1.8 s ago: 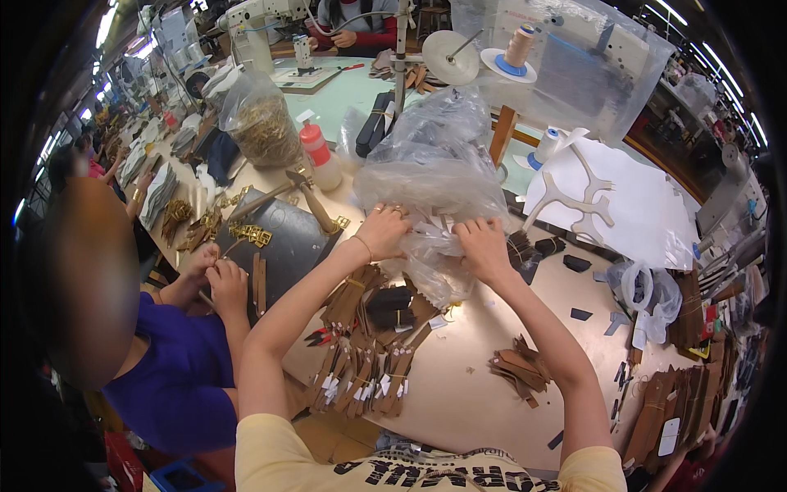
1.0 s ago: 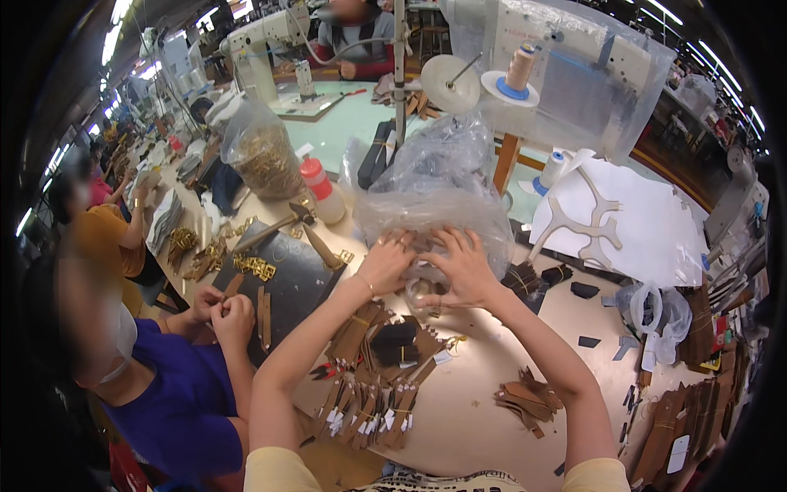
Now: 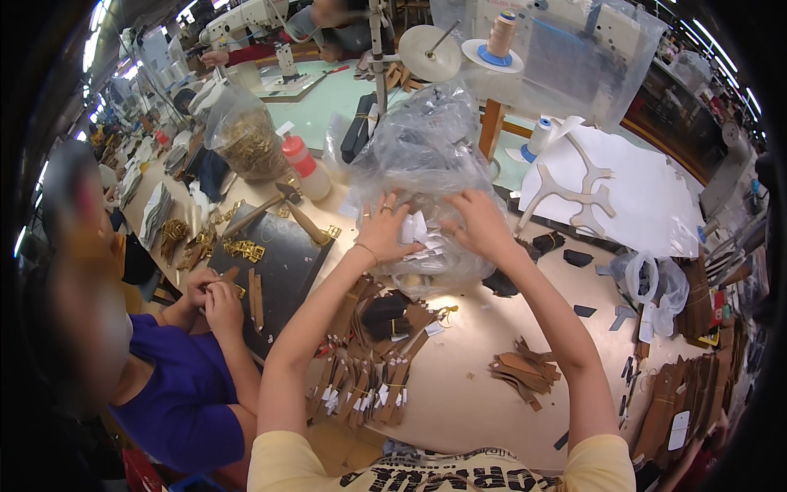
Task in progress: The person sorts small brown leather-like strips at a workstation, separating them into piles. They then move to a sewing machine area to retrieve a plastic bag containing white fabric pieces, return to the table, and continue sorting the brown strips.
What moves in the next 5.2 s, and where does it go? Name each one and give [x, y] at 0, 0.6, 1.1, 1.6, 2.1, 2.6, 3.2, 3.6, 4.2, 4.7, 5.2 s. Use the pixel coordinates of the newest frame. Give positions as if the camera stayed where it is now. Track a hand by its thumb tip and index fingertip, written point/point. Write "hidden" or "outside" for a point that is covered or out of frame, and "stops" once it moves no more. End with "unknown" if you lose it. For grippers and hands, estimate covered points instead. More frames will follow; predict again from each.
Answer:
bunch of brown leather strips: [525, 370] [525, 370] [531, 367] [512, 392] [488, 405] [492, 402] [476, 396] [473, 399] [475, 390] [464, 389] [448, 384]
brown leather strip: hidden hidden hidden hidden hidden hidden hidden hidden [508, 394] [496, 390] [511, 378]
left hand: [419, 250]/[405, 205] [429, 326]/[423, 307] [511, 397]/[542, 339] [499, 409]/[509, 374] [470, 421]/[477, 378] [474, 458]/[478, 435] [486, 395]/[503, 388] [487, 416]/[492, 404] [487, 407]/[495, 394] [481, 403]/[486, 386] [469, 395]/[477, 376]
right hand: [444, 222]/[445, 203] [556, 316]/[560, 300] [560, 412]/[570, 396] [529, 389]/[539, 371] [484, 430]/[515, 380] [489, 422]/[508, 403] [472, 436]/[496, 407] [502, 412]/[513, 391] [515, 389]/[509, 376] [494, 399]/[504, 375] [532, 397]/[532, 388]

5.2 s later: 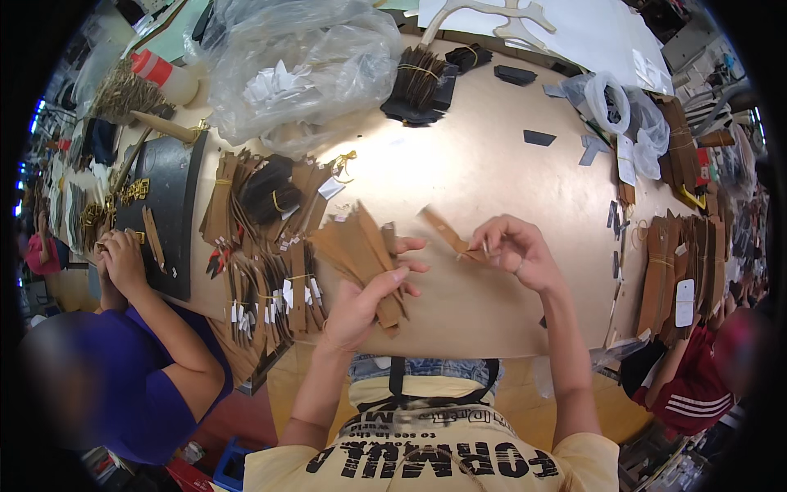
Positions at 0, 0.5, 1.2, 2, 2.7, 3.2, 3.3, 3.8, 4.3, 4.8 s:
bunch of brown leather strips: [365, 261] [416, 228] [422, 264] [335, 253] [370, 263] [400, 260] [402, 261] [389, 219] [375, 222] [304, 296]
brown leather strip: [449, 235] [478, 214] [471, 213] stops
bent brown leather strip: hidden hidden [458, 270] [483, 277] [436, 238] [467, 240] stops
brown leather strip: hidden hidden hidden hidden hidden [437, 258] [446, 269] [465, 212] [467, 189] [434, 305]
left hand: [398, 271]/[404, 242] [442, 234]/[443, 214] [442, 285]/[463, 253] [364, 266]/[365, 249] [401, 277]/[403, 259] [429, 269]/[443, 249] [433, 276]/[447, 257] [422, 217]/[421, 214] [391, 203]/[406, 199] [337, 333]/[354, 298]
right hand: [494, 261]/[490, 248] [507, 214]/[507, 198] [480, 256]/[482, 244] [519, 279]/[514, 269] [439, 246]/[445, 238] [466, 241]/[473, 223] [467, 248]/[469, 222] [491, 205]/[499, 205] [497, 194]/[497, 187] [465, 299]/[463, 290]

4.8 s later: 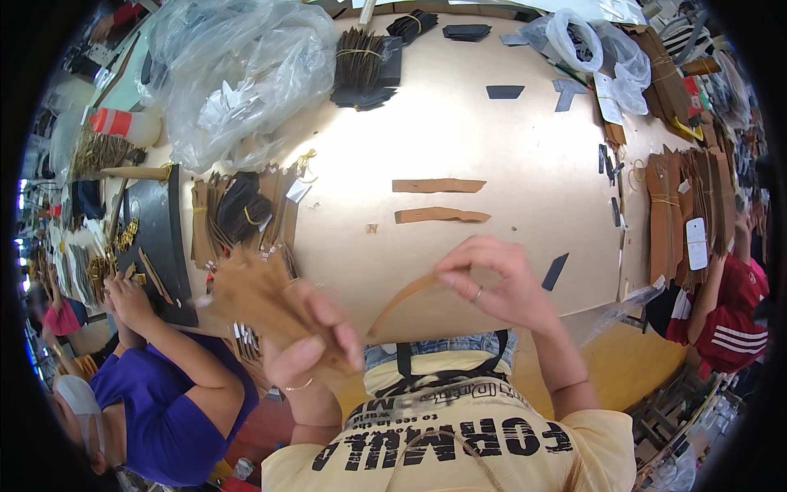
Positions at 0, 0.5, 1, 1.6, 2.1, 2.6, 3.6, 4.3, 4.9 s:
bunch of brown leather strips: [273, 307] [346, 278] [358, 278] [345, 276] [374, 267] [407, 283] [377, 279] [381, 278] [372, 279]
brown leather strip: [439, 186] [439, 186] [447, 154] [445, 137] stops
bent brown leather strip: [443, 214] [443, 214] [423, 187] [447, 172] stops
brown leather strip: [412, 290] [446, 258] [449, 256] [428, 256] [442, 210] stops
brown leather strip: hidden hidden hidden hidden [412, 260] [437, 291] [461, 247] [452, 244] [452, 244]
left hand: [309, 337]/[324, 300] [379, 279]/[386, 260] [388, 282]/[394, 264] [378, 277]/[386, 256] [386, 255]/[415, 232] [420, 279]/[444, 273] [363, 266]/[410, 228] [397, 287]/[415, 258] [407, 297]/[400, 255]
right hand: [448, 277]/[444, 268] [473, 243]/[482, 214] [424, 209]/[422, 160] [428, 301]/[422, 246] [462, 238]/[464, 189] [463, 279]/[462, 263] [459, 281]/[467, 256] [415, 313]/[427, 297] [424, 308]/[432, 297]

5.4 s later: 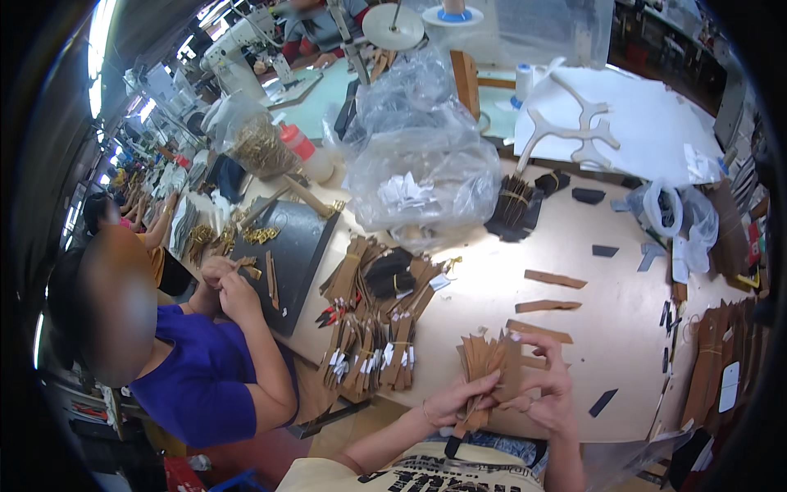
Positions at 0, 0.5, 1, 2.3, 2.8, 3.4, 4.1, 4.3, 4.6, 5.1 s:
bunch of brown leather strips: [484, 371] [459, 387] [468, 365] [498, 306] [498, 314] [455, 309] [480, 298] [480, 303] [500, 314] [499, 285]
brown leather strip: [509, 367] [457, 382] [517, 392] [539, 326] [534, 335] [510, 365] [538, 291] [540, 291] stops
brown leather strip: hidden hidden hidden hidden hidden hidden hidden hidden [531, 311] [549, 279]
left hand: [490, 373]/[507, 368] [486, 397]/[482, 387] [490, 377]/[483, 373] [509, 319]/[499, 309] [506, 328]/[494, 314] [478, 317]/[465, 305] [495, 294]/[507, 296] [496, 295]/[512, 296] [520, 318]/[526, 307] [526, 296]/[524, 285]
right hand: [505, 406]/[514, 390] [496, 429]/[510, 400] [565, 391]/[566, 383] [567, 327]/[572, 326] [564, 338]/[571, 338] [540, 364]/[549, 355] [564, 292]/[570, 289] [569, 284]/[574, 280] [551, 294]/[547, 292] [566, 261]/[565, 250]

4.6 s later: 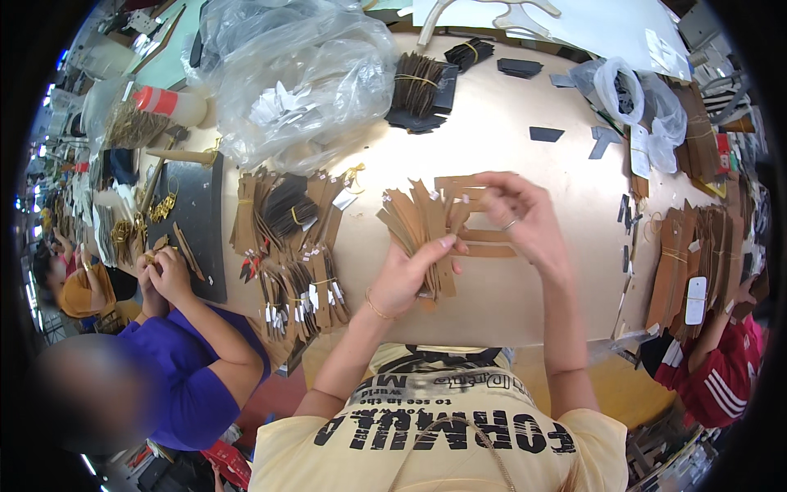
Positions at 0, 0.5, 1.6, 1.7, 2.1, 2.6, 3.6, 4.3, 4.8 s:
bunch of brown leather strips: [421, 229] [414, 192] [398, 227] [403, 232] [433, 294] [418, 296] [388, 295] [407, 302] [356, 287]
brown leather strip: [457, 221] [476, 179] [461, 163] [462, 165] [473, 180] stops
brown leather strip: hidden hidden hidden hidden [454, 290] [442, 301] [453, 298] [466, 285] [466, 285]
brown leather strip: hidden hidden hidden hidden hidden hidden hidden [442, 314] [457, 309]
left hand: [445, 234]/[453, 214] [449, 202]/[445, 186] [392, 210]/[431, 205] [401, 218]/[443, 211] [430, 289]/[465, 283] [432, 300]/[443, 292] [394, 301]/[419, 282] [428, 318]/[429, 302] [386, 291]/[385, 276]
right hand: [480, 198]/[476, 193] [496, 156]/[493, 140] [500, 160]/[501, 151] [502, 157]/[504, 145] [469, 284]/[473, 257] [461, 293]/[466, 275] [475, 298]/[481, 287] [481, 316]/[488, 311] [486, 307]/[493, 300]

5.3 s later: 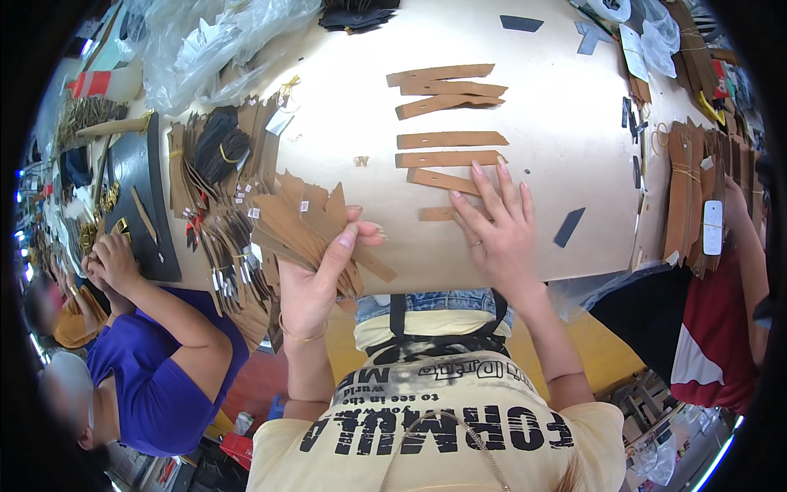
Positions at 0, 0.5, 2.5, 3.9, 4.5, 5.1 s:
bunch of brown leather strips: [310, 229] [341, 230] [383, 222] [345, 169] [312, 175] [340, 227]
brown leather strip: [448, 182] [434, 192] [451, 183] stops
brown leather strip: hidden hidden [417, 219] [410, 147] [429, 45] [433, 45]
left hand: [348, 230]/[347, 210] [378, 239]/[383, 218] [408, 245]/[420, 193] [387, 147]/[386, 148] [285, 151]/[349, 114] [337, 213]/[383, 228]
right hand: [459, 225]/[449, 198] [461, 238]/[455, 197] [442, 265]/[440, 226] [458, 154]/[456, 136] [441, 49]/[441, 36] [451, 238]/[460, 234]

